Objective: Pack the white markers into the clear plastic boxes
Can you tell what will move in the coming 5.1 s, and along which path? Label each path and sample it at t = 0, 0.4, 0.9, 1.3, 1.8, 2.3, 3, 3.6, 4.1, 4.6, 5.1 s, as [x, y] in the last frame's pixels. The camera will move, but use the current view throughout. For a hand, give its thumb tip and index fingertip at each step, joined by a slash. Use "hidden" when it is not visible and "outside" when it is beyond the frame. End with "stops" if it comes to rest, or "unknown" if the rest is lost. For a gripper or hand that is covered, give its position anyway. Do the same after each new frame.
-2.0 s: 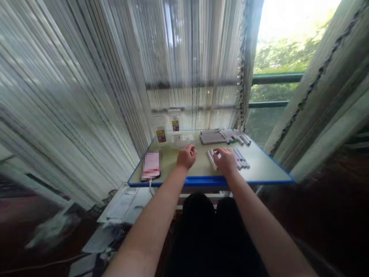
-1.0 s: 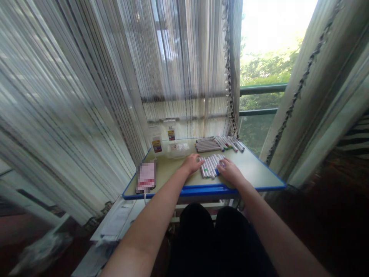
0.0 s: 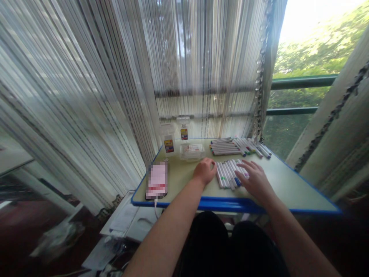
clear plastic hinged box: [192, 152] [192, 152] [192, 152] [191, 151] [193, 152] [200, 157] [195, 161] [189, 150] [201, 164] [208, 170] [197, 174]
white marker with pink end: [219, 175] [219, 175] [219, 175] [219, 175] [219, 175] [219, 175] [220, 186] [221, 154] [230, 153] [234, 155] [236, 156]
left hand: [215, 166]/[216, 166] [202, 158]/[203, 156] [203, 154]/[207, 147] [203, 159]/[198, 146] [202, 160]/[202, 157] [204, 164]/[195, 153] [188, 140]/[184, 143] [152, 130]/[158, 135] [169, 147]/[174, 149] [180, 162]/[181, 154] [169, 170]/[173, 168]
right hand: [236, 171]/[236, 166] [219, 164]/[217, 160] [220, 161]/[220, 162] [220, 163]/[219, 164] [220, 162]/[220, 163] [217, 169]/[216, 168] [215, 176]/[214, 174] [225, 154]/[219, 154] [221, 160]/[221, 160] [227, 158]/[228, 159] [232, 143]/[233, 150]

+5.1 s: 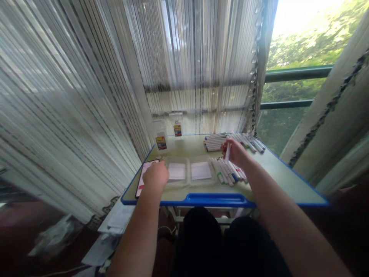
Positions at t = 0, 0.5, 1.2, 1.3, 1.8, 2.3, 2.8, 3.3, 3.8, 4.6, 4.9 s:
clear plastic hinged box: [189, 172] [191, 170] [189, 171] [189, 172] [188, 171] [189, 170] [190, 169] [190, 169] [190, 171] [195, 179] [195, 176]
white marker with pink end: [228, 152] [203, 155] [195, 163] [194, 164] [197, 164] [196, 158] [198, 166] [194, 161] [201, 161] [193, 169] [193, 169]
left hand: [160, 168]/[164, 166] [200, 172]/[193, 168] [194, 173]/[193, 167] [191, 173]/[193, 168] [189, 173]/[193, 171] [187, 170]/[189, 163] [196, 172]/[194, 172] [193, 170]/[190, 171] [190, 178]/[188, 174] [183, 180]/[185, 173] [177, 176]/[184, 168]
right hand: [224, 139]/[225, 146] [205, 163]/[200, 158] [198, 177]/[194, 164] [197, 182]/[192, 167] [197, 178]/[193, 164] [205, 168]/[197, 159] [208, 159]/[200, 159] [199, 150]/[197, 145] [208, 150]/[206, 147] [204, 160]/[204, 161] [204, 162]/[204, 162]

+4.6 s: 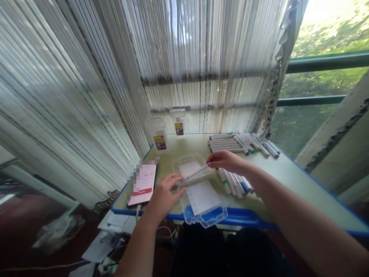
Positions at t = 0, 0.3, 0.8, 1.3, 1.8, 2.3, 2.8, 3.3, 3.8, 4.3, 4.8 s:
clear plastic hinged box: [197, 187] [196, 184] [194, 187] [194, 187] [194, 186] [194, 184] [198, 176] stops
white marker with pink end: [194, 175] [195, 174] [193, 180] [193, 180] [193, 179] [194, 178] [195, 171] [201, 168] stops
left hand: [183, 188]/[185, 179] [176, 182]/[185, 173] [182, 186]/[186, 181] [181, 183]/[183, 182] [182, 183]/[183, 182] [181, 184]/[185, 182] [182, 176]/[187, 176] [192, 160]/[198, 157] [195, 161]/[198, 160] stops
right hand: [208, 166]/[208, 166] [207, 167]/[207, 167] [206, 180]/[204, 180] [206, 181]/[204, 181] [207, 181]/[204, 180] [209, 179]/[208, 182] [209, 173]/[206, 173] [220, 163]/[219, 162] stops

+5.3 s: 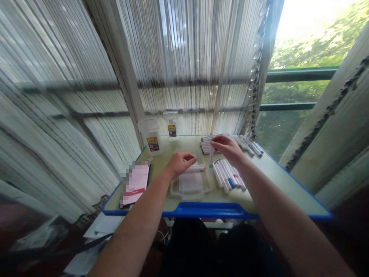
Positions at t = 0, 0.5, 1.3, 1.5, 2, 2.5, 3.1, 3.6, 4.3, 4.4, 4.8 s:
white marker with green band: [212, 158] [198, 148] [189, 177] [188, 175] [188, 175] stops
left hand: [196, 160]/[196, 161] [186, 154]/[189, 150] [180, 174]/[182, 172] [179, 172]/[181, 171] [180, 172]/[182, 170] [178, 174]/[183, 171] [178, 170]/[182, 169] stops
right hand: [210, 143]/[211, 142] [211, 143]/[214, 143] [202, 172]/[198, 171] [202, 172]/[198, 172] [203, 172]/[198, 172] [206, 173]/[200, 172] [217, 164]/[215, 166] [209, 169]/[215, 173] [210, 170]/[214, 171] [210, 171]/[215, 173] [213, 162]/[216, 169]

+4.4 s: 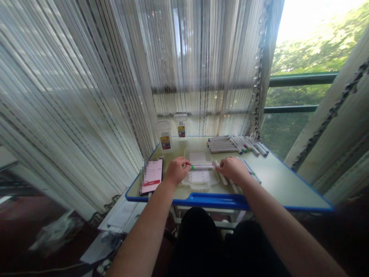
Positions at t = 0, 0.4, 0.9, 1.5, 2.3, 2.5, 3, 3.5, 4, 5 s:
white marker: [220, 172] [221, 165] [208, 161] [202, 161] [201, 160] [201, 166] stops
left hand: [188, 165]/[191, 167] [189, 165]/[191, 167] [211, 180]/[208, 172] [190, 165]/[194, 162] [191, 162]/[192, 161] [189, 170]/[192, 166] [189, 170]/[191, 167] [189, 171]/[190, 171] stops
right hand: [217, 167]/[222, 170] [220, 158]/[223, 166] [210, 157]/[213, 166] [215, 155]/[212, 157] [213, 162]/[211, 161] [212, 165]/[210, 165] [211, 169]/[208, 169] [210, 169]/[208, 169] [211, 167]/[209, 168] [210, 170]/[209, 171]

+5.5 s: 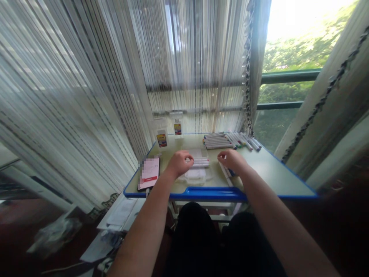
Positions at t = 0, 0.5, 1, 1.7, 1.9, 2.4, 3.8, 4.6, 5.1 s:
white marker: [225, 173] [224, 176] [213, 158] [209, 150] [208, 148] [198, 156] [197, 166] stops
left hand: [192, 160]/[194, 161] [201, 154]/[202, 156] [210, 159]/[208, 159] [202, 152]/[203, 158] [201, 149]/[202, 147] [189, 158]/[190, 156] [187, 169]/[189, 167] [186, 169]/[188, 167] [186, 166]/[187, 166]
right hand: [219, 157]/[218, 159] [216, 162]/[214, 161] [218, 149]/[217, 151] [218, 144]/[218, 146] [217, 144]/[217, 149] [209, 159]/[208, 158] [210, 168]/[207, 167] [209, 168]/[206, 169] [220, 157]/[219, 158]

